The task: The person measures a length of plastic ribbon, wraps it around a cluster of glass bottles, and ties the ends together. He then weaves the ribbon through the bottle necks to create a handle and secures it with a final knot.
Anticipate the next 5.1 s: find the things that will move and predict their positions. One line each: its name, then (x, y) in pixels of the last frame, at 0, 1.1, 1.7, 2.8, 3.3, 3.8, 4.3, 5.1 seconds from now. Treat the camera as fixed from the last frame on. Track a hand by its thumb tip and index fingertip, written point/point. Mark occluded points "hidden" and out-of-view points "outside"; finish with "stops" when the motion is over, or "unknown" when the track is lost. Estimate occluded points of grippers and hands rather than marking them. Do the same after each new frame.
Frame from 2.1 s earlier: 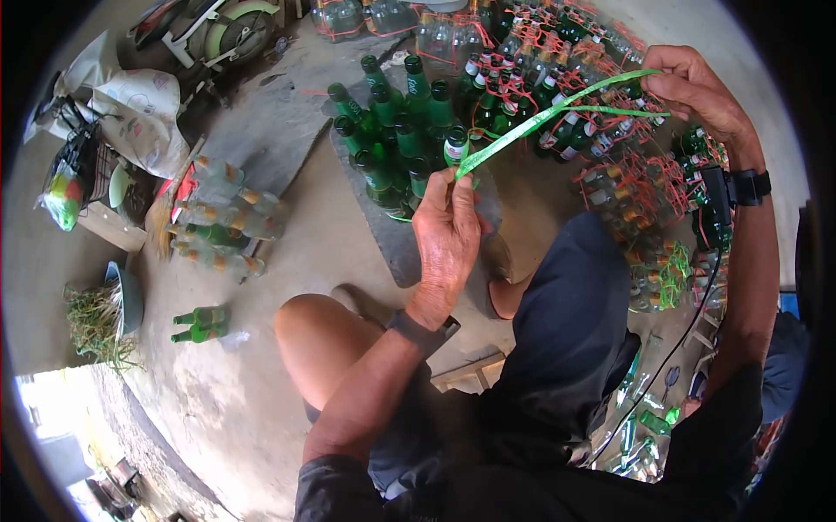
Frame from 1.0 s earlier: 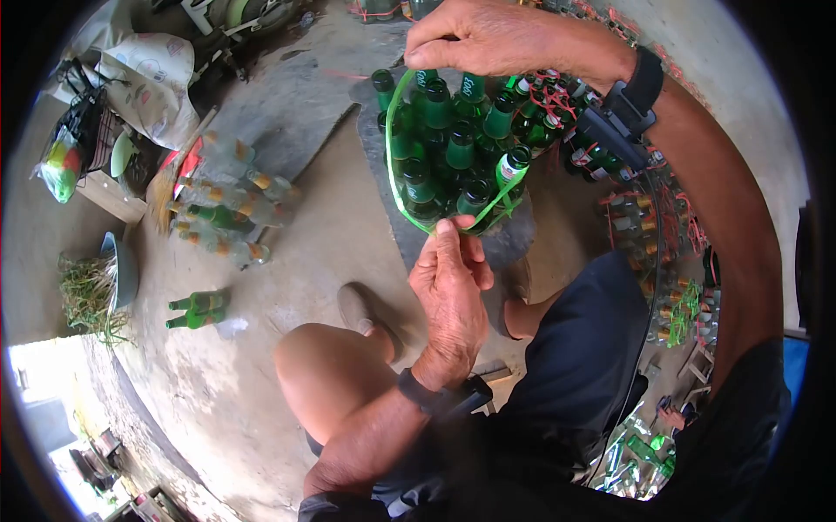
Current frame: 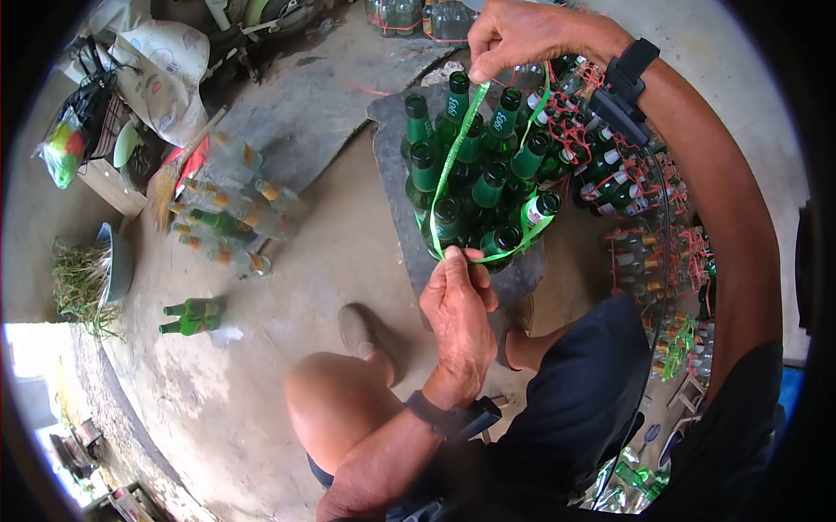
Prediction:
green plastic ribbon: (443, 183) (399, 191) (418, 198) (430, 224) (441, 233) stops
left hand: (452, 248)/(479, 257) (443, 240)/(474, 247) (444, 234)/(472, 245) (471, 231)/(487, 238) (479, 242)/(484, 231) (512, 251)/(493, 227) (510, 248)/(488, 225) (498, 246)/(483, 221)
right hand: (481, 78)/(492, 74) (409, 82)/(413, 78) (433, 86)/(444, 85) (478, 84)/(475, 93) (518, 103)/(507, 110) (517, 112)/(513, 110) (519, 123)/(516, 115) (544, 167)/(527, 120)

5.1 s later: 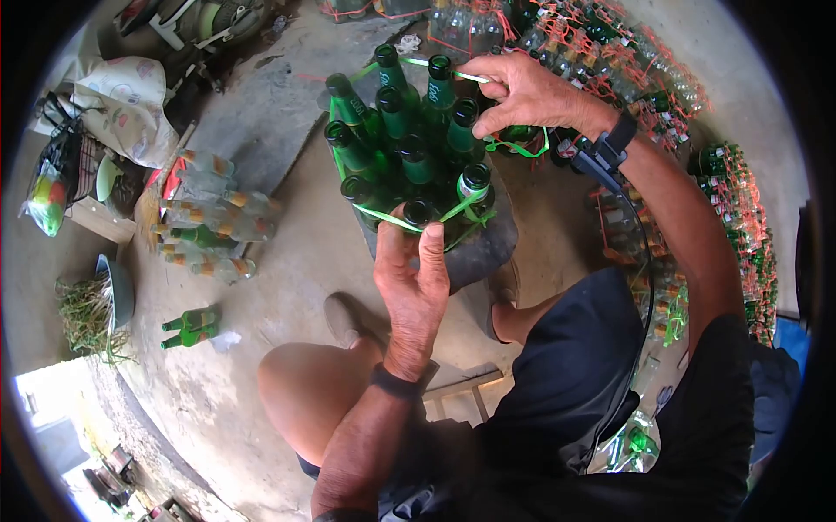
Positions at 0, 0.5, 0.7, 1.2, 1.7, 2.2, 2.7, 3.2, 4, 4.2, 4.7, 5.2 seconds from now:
green plastic ribbon: (379, 215) (376, 205) (411, 202) (399, 207) (386, 206) (390, 207) (393, 207) (392, 208) (394, 212) (396, 212) (378, 209) (396, 210)
left hand: (433, 225)/(418, 200) (409, 212)/(399, 188) (395, 201)/(395, 184) (375, 202)/(364, 188) (441, 215)/(411, 194) (441, 210)/(420, 189) (442, 212)/(423, 191) (441, 212)/(420, 194) (440, 214)/(420, 193) (444, 220)/(426, 194) (447, 219)/(432, 201) (450, 212)/(431, 196)
right hand: (481, 131)/(459, 83) (480, 139)/(477, 84) (485, 147)/(486, 90) (471, 163)/(498, 111) (472, 164)/(508, 122) (472, 162)/(507, 136) (477, 162)/(506, 158) (478, 165)/(499, 167) (478, 242)/(477, 237) (455, 253)/(455, 245) (439, 232)/(430, 219) (421, 189)/(424, 186)

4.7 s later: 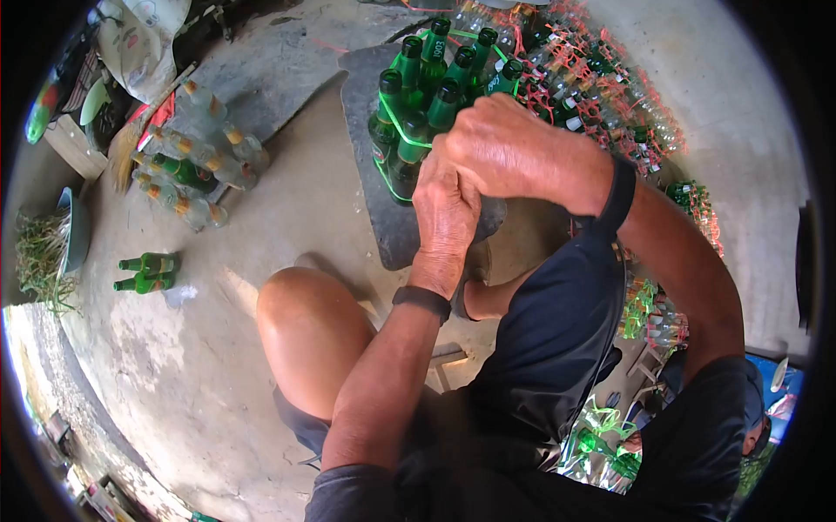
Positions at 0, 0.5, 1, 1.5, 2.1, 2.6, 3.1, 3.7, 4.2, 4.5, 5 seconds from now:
green plastic ribbon: (415, 142) (431, 146) (438, 148) (441, 148) (442, 149) (442, 148) (443, 149) (443, 149) (453, 150) (456, 151) (474, 156)
left hand: (471, 166)/(461, 149) (478, 158)/(463, 142) (474, 156)/(466, 142) (480, 156)/(466, 138) (476, 156)/(465, 138) (479, 157)/(466, 138) (479, 156)/(466, 139) (473, 159)/(465, 138) (472, 165)/(463, 173) (480, 166)/(489, 177) (480, 168)/(480, 176)
right hand: (474, 167)/(468, 154) (463, 130)/(463, 131) (468, 128)/(469, 125) (473, 120)/(488, 122) (501, 133)/(503, 135) (513, 152)/(510, 147) (511, 168)/(514, 170) (500, 179)/(502, 173) (500, 205)/(501, 194) (503, 216)/(503, 203) (516, 312)/(515, 296)

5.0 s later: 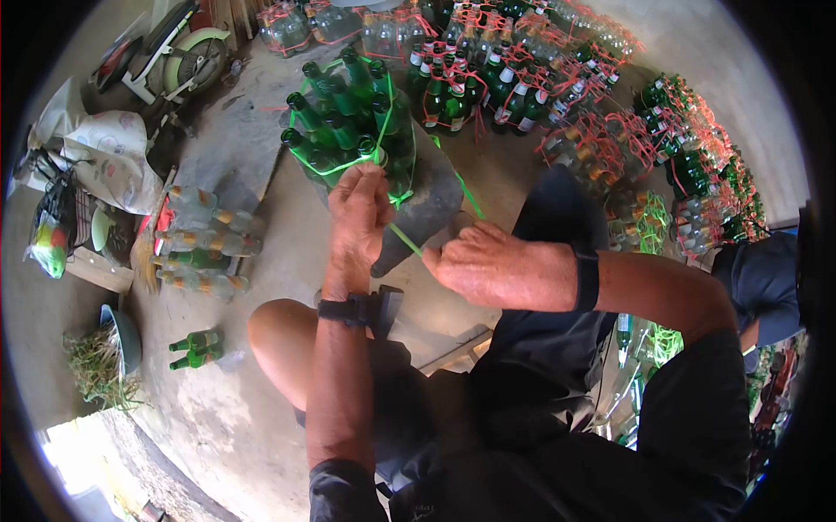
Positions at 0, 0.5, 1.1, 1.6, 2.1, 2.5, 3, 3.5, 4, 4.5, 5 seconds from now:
green plastic ribbon: (359, 162) (361, 161) (354, 163) (346, 165) (338, 169) (338, 167) (344, 165) (336, 165) stops
left hand: (377, 166)/(380, 173) (374, 165)/(382, 170) (364, 170)/(367, 173) (350, 180)/(349, 177) (342, 175)/(337, 189) (338, 173)/(337, 188) (338, 175)/(341, 189) (339, 171)/(348, 185) stops
right hand: (459, 273)/(453, 259) (495, 308)/(491, 297) (476, 347)/(470, 343) (357, 150)/(343, 154) (352, 153)/(351, 153) (346, 162)/(357, 165) (341, 161)/(342, 159) (342, 166)/(339, 152) (326, 160)/(325, 159) (352, 150)/(350, 150) (356, 133)/(349, 136)

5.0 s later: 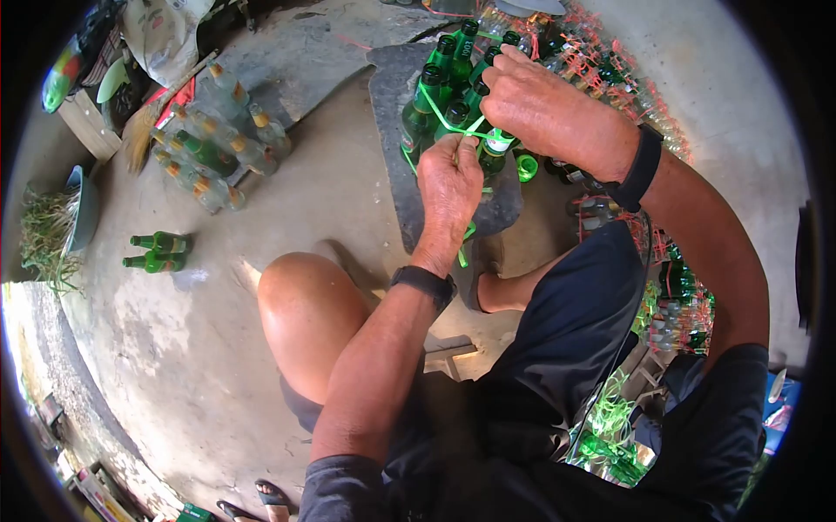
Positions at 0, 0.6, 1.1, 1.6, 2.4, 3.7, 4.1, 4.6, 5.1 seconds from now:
green plastic ribbon: (472, 130) (477, 132) (486, 133) (490, 124) (491, 116) (488, 117) (481, 119) (477, 127) (474, 130)
left hand: (471, 140)/(470, 155) (472, 137)/(473, 151) (479, 138)/(485, 148) (478, 137)/(485, 144) (480, 133)/(487, 149) (476, 137)/(486, 141) (466, 146)/(473, 157) (456, 160)/(466, 170) (460, 155)/(464, 173)
right hand: (516, 116)/(509, 114) (505, 126)/(504, 114) (508, 104)/(522, 87) (507, 88)/(517, 77) (502, 68)/(504, 62) (475, 70)/(472, 70) (482, 72)/(471, 78) (483, 76)/(469, 84) (493, 135)/(473, 79)

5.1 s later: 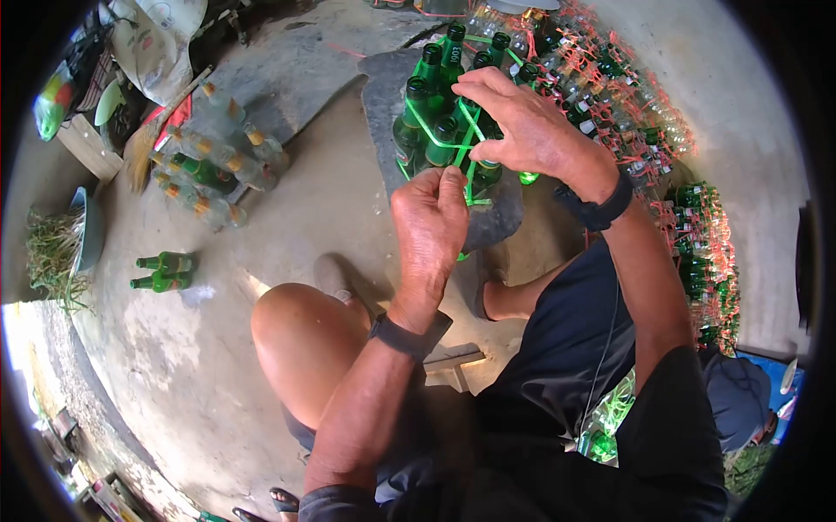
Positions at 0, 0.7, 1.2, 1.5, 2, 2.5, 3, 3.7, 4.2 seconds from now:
left hand: (452, 172)/(457, 190) (443, 179)/(451, 187) (450, 179)/(459, 195) (448, 175)/(453, 190) (445, 156)/(450, 182) (455, 154)/(466, 172) (456, 155)/(452, 169) (464, 120)/(454, 116) (442, 110)/(434, 107)
right hand: (486, 147)/(461, 89) (480, 146)/(459, 92) (486, 146)/(480, 118) (453, 184)/(470, 208) (454, 174)/(460, 190) (476, 217)/(502, 223) (485, 150)/(490, 139) stops

